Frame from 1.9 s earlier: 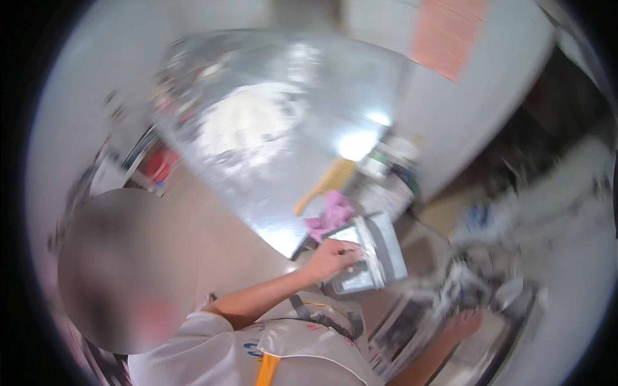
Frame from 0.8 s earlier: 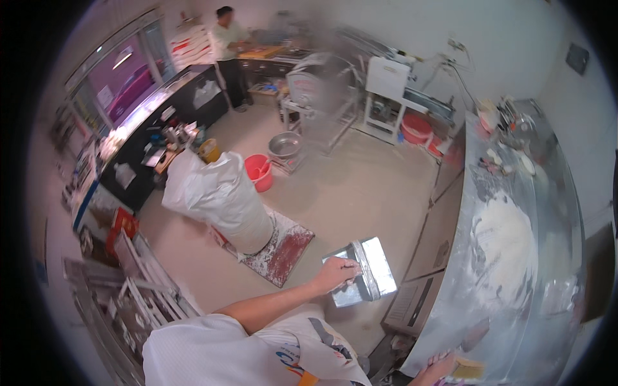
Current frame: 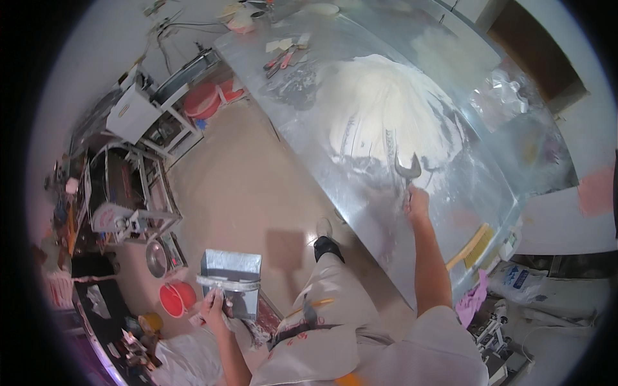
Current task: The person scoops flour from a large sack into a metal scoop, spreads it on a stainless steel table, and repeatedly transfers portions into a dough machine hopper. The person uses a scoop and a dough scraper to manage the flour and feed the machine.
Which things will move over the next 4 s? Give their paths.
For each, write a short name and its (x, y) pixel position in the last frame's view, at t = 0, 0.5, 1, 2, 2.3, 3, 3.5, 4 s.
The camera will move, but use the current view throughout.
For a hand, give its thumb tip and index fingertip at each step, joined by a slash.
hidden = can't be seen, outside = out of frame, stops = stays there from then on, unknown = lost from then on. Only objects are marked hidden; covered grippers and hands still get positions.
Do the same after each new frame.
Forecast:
rectangular metal dustpan-style scoop: (230, 283) (247, 188) (287, 146) (403, 213) (433, 310) (453, 380) (481, 367) (492, 359)
rounded metal flour scoop: (408, 167) (410, 107) (414, 97) (436, 227) (452, 328) outside outside (488, 385)
left hand: (218, 291)/(221, 290) (226, 196)/(229, 196) (268, 145)/(271, 150) (405, 205)/(402, 210) (433, 303)/(431, 306) (457, 374)/(454, 374) (483, 364)/(481, 364) (495, 355)/(493, 355)
right hand: (411, 183)/(409, 192) (412, 117)/(410, 122) (417, 118)/(410, 127) (414, 267)/(402, 271) (421, 354)/(409, 353) outside outside outside

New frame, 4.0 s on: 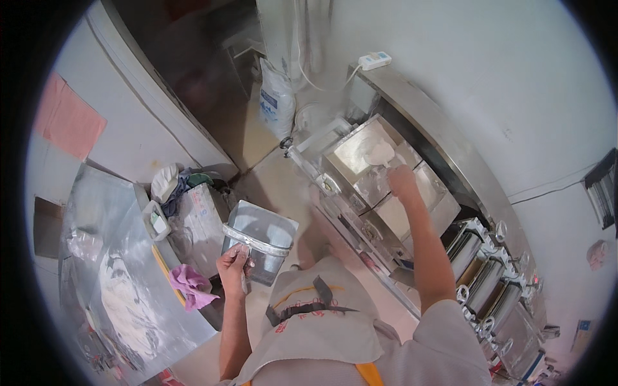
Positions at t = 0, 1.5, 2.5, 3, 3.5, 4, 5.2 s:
rectangular metal dustpan-style scoop: (259, 241) (210, 304) outside outside outside (140, 380) outside
rounded metal flour scoop: (381, 154) hidden (167, 329) (128, 314) (119, 306) (109, 317) outside
left hand: (244, 248)/(248, 248) (208, 312)/(212, 307) outside outside outside (141, 383)/(144, 385) outside
right hand: (388, 175)/(391, 179) (333, 160)/(335, 168) (179, 331)/(187, 330) (131, 313)/(134, 317) (125, 309)/(130, 313) (121, 325)/(127, 329) outside

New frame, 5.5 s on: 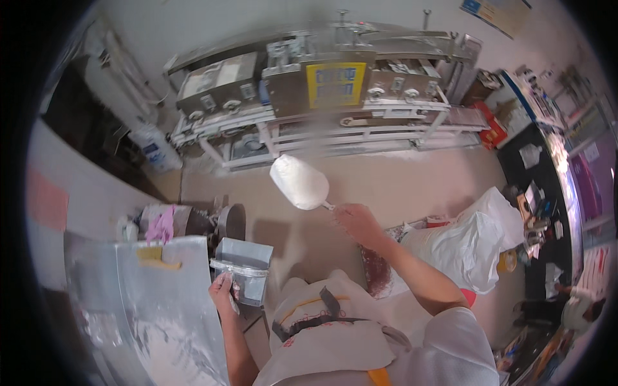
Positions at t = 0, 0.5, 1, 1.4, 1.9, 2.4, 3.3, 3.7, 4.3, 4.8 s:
rectangular metal dustpan-style scoop: (241, 270) (245, 194) (257, 164) (269, 159) (277, 153) (271, 163) (260, 188) (267, 191) (309, 270) (346, 342)
rounded metal flour scoop: (301, 184) (385, 118) (401, 87) (400, 80) (399, 74) (392, 78) (404, 86) (355, 101) (256, 172) (227, 335)
left hand: (228, 274)/(231, 275) (234, 190)/(236, 198) (245, 164)/(244, 168) (257, 158)/(257, 162) (266, 154)/(266, 157) (260, 165)/(262, 170) (250, 193)/(251, 195) (266, 202)/(271, 203) (319, 276)/(321, 275) (355, 340)/(356, 340)
right hand: (336, 210)/(338, 224) (399, 147)/(396, 159) (409, 108)/(407, 116) (409, 96)/(408, 103) (399, 80)/(398, 86) (383, 80)/(384, 83) (411, 104)/(410, 106) (380, 109)/(376, 114) (280, 151)/(284, 158) (243, 323)/(248, 323)

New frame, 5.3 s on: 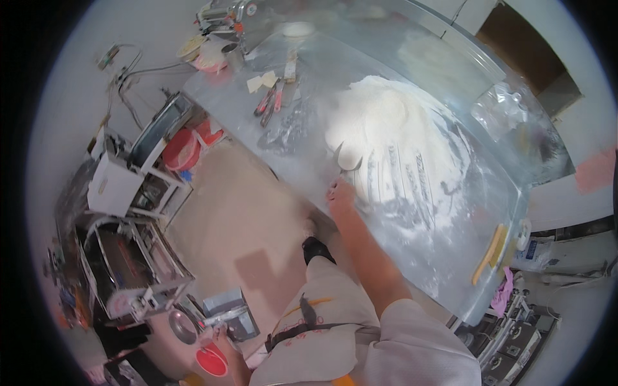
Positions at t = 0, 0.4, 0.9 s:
rectangular metal dustpan-style scoop: (229, 316) (199, 247) (206, 192)
rounded metal flour scoop: (349, 156) (365, 113) (380, 104)
left hand: (223, 325)/(223, 325) (189, 260)/(187, 260) (196, 201)/(193, 201)
right hand: (337, 177)/(335, 186) (362, 124)/(359, 126) (372, 124)/(363, 129)

